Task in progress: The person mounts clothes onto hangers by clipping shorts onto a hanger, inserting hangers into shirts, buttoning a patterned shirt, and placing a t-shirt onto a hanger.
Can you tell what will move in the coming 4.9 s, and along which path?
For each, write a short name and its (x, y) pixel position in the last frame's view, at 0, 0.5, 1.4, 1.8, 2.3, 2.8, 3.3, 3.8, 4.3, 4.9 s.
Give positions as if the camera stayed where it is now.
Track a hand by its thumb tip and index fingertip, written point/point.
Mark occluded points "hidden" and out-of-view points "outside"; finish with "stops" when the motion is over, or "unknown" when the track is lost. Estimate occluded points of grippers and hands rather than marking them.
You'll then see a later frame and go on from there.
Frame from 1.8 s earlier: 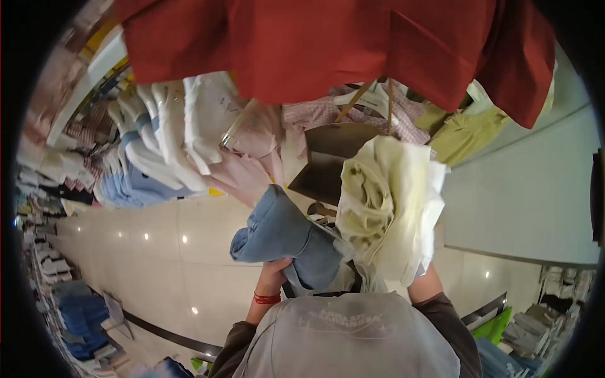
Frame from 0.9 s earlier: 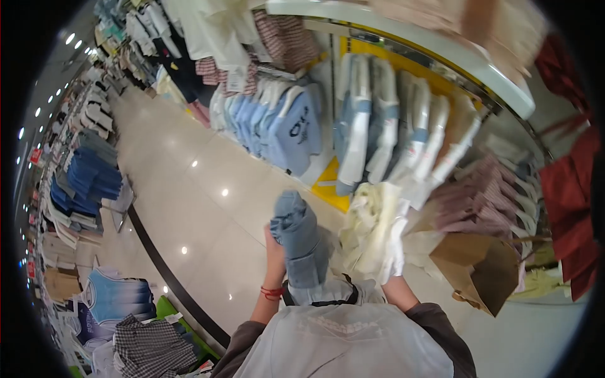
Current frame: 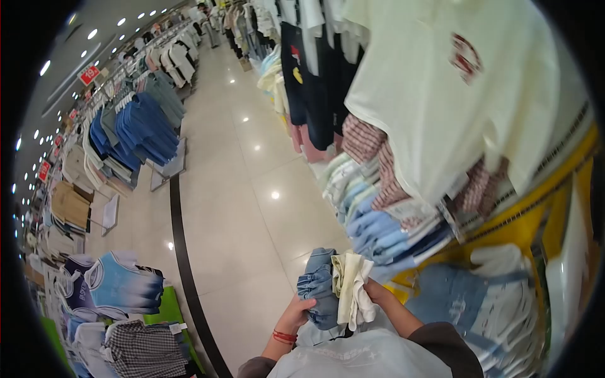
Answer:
blue denim shorts: (319, 283) (244, 194) (205, 95) (204, 85) (210, 64) (213, 51) (227, 43) (231, 37) (232, 37) (238, 38)
white t-shirt: (359, 291) (284, 194) (226, 87) (221, 79) (224, 70) (226, 56) (239, 51) (239, 52) (233, 48) (231, 43)
cream and yellow patterned shirt: (343, 283) (270, 192) (216, 90) (215, 80) (221, 70) (222, 56) (237, 51) (241, 50) (235, 46) (235, 40)
left hand: (314, 299)/(321, 280) (238, 198)/(246, 195) (204, 95)/(206, 98) (202, 85)/(205, 88) (206, 64)/(210, 66) (210, 51)/(212, 53) (222, 45)/(226, 46) (228, 36)/(234, 36) (227, 40)/(231, 37) (234, 41)/(237, 40)
right hand: (352, 281)/(343, 274) (278, 191)/(279, 187) (222, 85)/(223, 88) (218, 78)/(220, 80) (223, 67)/(226, 70) (225, 54)/(227, 55) (237, 50)/(243, 51) (239, 49)/(246, 50) (235, 44)/(241, 46) (231, 41)/(238, 41)

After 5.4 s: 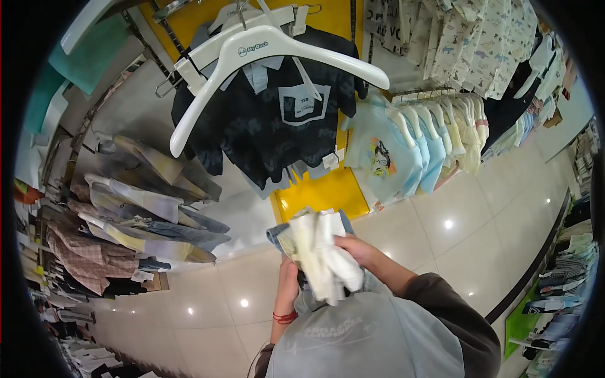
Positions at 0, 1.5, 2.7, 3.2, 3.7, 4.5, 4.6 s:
blue denim shorts: (282, 237) (251, 243) (243, 240) (220, 239) (248, 210) (272, 215) (276, 215)
white t-shirt: (337, 253) (324, 218) (310, 235) (300, 235) (273, 240) (289, 250) (288, 253)
cream and yellow patterned shirt: (307, 253) (284, 255) (259, 233) (236, 236) (220, 232) (245, 237) (249, 241)
left hand: (288, 261)/(305, 251) (272, 259)/(277, 247) (270, 258)/(266, 245) (241, 257)/(247, 246) (229, 258)/(234, 247) (248, 270)/(254, 255) (246, 269)/(256, 254)
right hand: (326, 237)/(315, 235) (318, 198)/(300, 203) (308, 209)/(286, 217) (341, 181)/(319, 186) (319, 226)/(318, 200) (310, 206)/(299, 206) (310, 204)/(297, 207)

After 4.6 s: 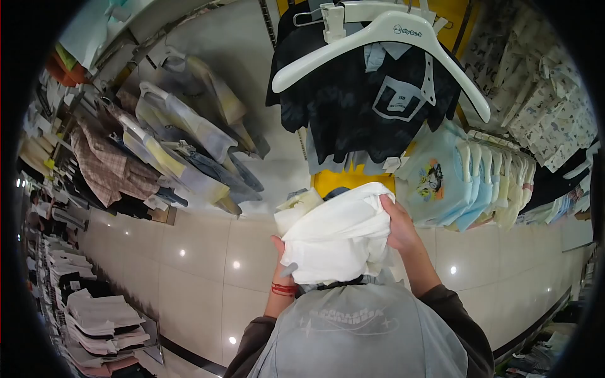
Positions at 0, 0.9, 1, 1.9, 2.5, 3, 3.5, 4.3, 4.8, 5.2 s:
blue denim shorts: (335, 193) (314, 207) (305, 205) (359, 226) (370, 232) (376, 235) (365, 212) (369, 278) (381, 225) (371, 194)
white t-shirt: (338, 233) (383, 217) (390, 212) (393, 274) (406, 274) (397, 276) (388, 278) (400, 248) (417, 220) (431, 193)
cream and yellow patterned shirt: (297, 208) (291, 231) (290, 229) (309, 237) (332, 259) (337, 265) (345, 276) (343, 301) (320, 247) (339, 232)
left hand: (284, 234)/(298, 223) (280, 231)/(257, 213) (274, 229)/(246, 211) (289, 230)/(289, 207) (327, 252)/(329, 227) (338, 263)/(328, 231) (350, 268)/(328, 255) (343, 298)/(354, 275) (313, 240)/(299, 217) (341, 220)/(347, 185)
right hand: (381, 194)/(364, 193) (435, 180)/(411, 166) (436, 190)/(417, 165) (386, 195)/(368, 195) (390, 231)/(380, 209) (399, 235)/(394, 218) (390, 229)/(394, 209) (373, 294)/(345, 255) (389, 217)/(402, 208) (389, 203)/(388, 194)

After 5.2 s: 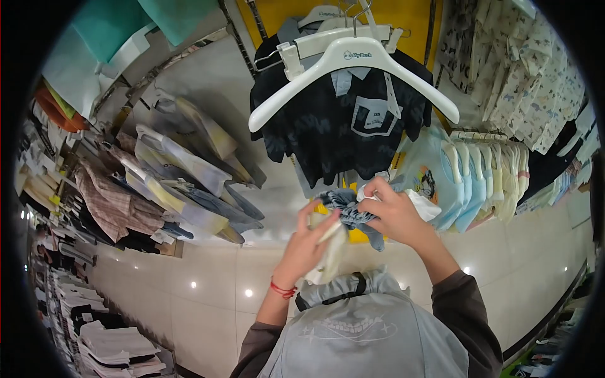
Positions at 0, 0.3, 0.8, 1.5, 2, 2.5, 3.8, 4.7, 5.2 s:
blue denim shorts: (352, 212) (356, 215) (367, 195) (389, 120) (390, 102) (388, 100) (373, 134) (331, 127) (305, 99)
white t-shirt: (408, 203) (377, 247) (418, 197) (439, 83) (439, 73) (440, 71) (427, 76) (399, 48) (329, 92)
cream and yellow patterned shirt: (327, 250) (336, 248) (331, 206) (351, 118) (355, 108) (353, 106) (330, 159) (271, 145) (265, 138)
white clip hanger: (338, 40) (338, 40) (338, 40) (336, 45) (333, 49) (333, 47) (317, 54) (322, 59) (296, 35)
white shirt hanger with logo: (356, 54) (356, 54) (356, 54) (354, 59) (352, 60) (353, 57) (344, 64) (356, 82) (286, 63)
left hand: (328, 239)/(328, 207) (354, 221)/(347, 201) (348, 169)/(347, 159) (374, 82)/(365, 75) (379, 77)/(363, 72) (368, 76)/(363, 68) (349, 130)/(331, 112) (268, 104)/(272, 90) (285, 89)/(289, 73)
right hand: (369, 218)/(366, 210) (358, 217)/(359, 205) (429, 158)/(436, 163) (394, 42)/(385, 28) (395, 44)/(390, 33) (395, 42)/(391, 32) (388, 61)/(378, 48) (365, 19)/outside (269, 49)/(270, 26)

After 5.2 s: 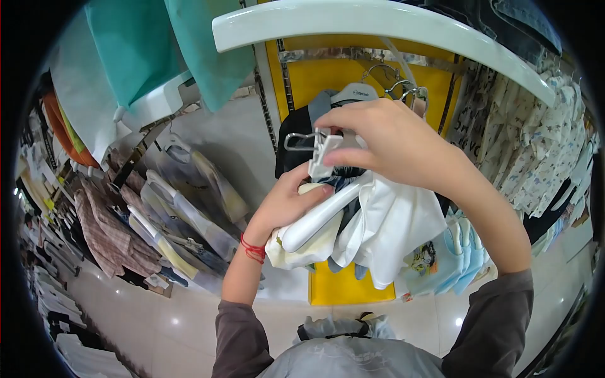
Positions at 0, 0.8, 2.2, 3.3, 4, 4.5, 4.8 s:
blue denim shorts: (347, 203) (326, 192) (314, 212) (378, 211) (385, 209) (386, 215) (384, 214)
white t-shirt: (388, 222) (375, 223) (393, 214) (477, 252) (467, 205) (471, 206) (468, 212)
cream and yellow patterned shirt: (304, 238) (281, 246) (271, 210) (307, 220) (329, 225) (340, 241) (330, 245)
white clip hanger: (354, 142) (351, 127) (353, 133) (384, 147) (391, 148) stops
white shirt hanger with logo: (354, 189) (348, 202) (354, 197) (409, 162) (394, 171) (404, 172) (398, 171)
left hand: (330, 191)/(332, 171) (308, 192)/(304, 181) (282, 157)/(281, 146) (324, 173)/(311, 150) (334, 169)/(322, 157) (340, 178)/(328, 171) (331, 184)/(319, 174)
right hand: (333, 162)/(332, 128) (322, 145)/(327, 115) (320, 143)/(333, 118) (511, 179)/(514, 176) (443, 173)/(434, 144) (439, 150)/(435, 139) (442, 153)/(437, 139)

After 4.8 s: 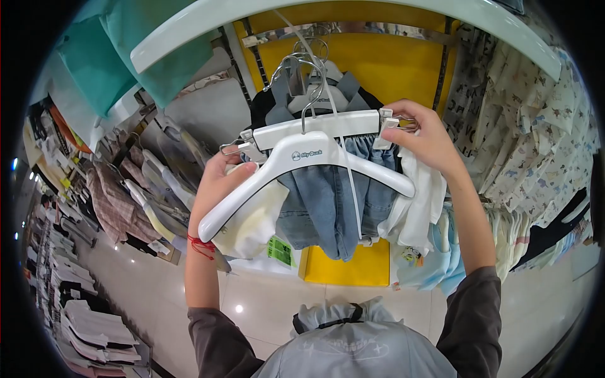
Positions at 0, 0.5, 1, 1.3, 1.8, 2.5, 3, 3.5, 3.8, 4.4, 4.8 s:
white t-shirt: (418, 208) (425, 243) (388, 274) (375, 264) (363, 278) (411, 279) (404, 259) (404, 288) (377, 291) (359, 262) (396, 276)
cream and yellow patterned shirt: (251, 222) (268, 251) (353, 312) (342, 294) (334, 310) (361, 313) (344, 292) (369, 314) (352, 315) (318, 289) (346, 316)
left hand: (252, 164)/(249, 154) (232, 211)/(245, 213) (378, 288)/(377, 276) (353, 262)/(354, 263) (328, 290)/(332, 282) (380, 291)/(386, 279) (334, 255)/(334, 262) (385, 287)/(387, 265) (353, 282)/(358, 273) (307, 258)/(307, 245) (355, 292)/(357, 275)
right hand: (381, 131)/(382, 114) (447, 207)/(445, 196) (381, 263)/(388, 244) (380, 276)/(377, 250) (385, 255)/(383, 245) (412, 269)/(411, 260) (454, 262)/(461, 264) (380, 282)/(384, 269) (383, 277)/(393, 247) (402, 249)/(402, 248) (358, 300)/(357, 295)

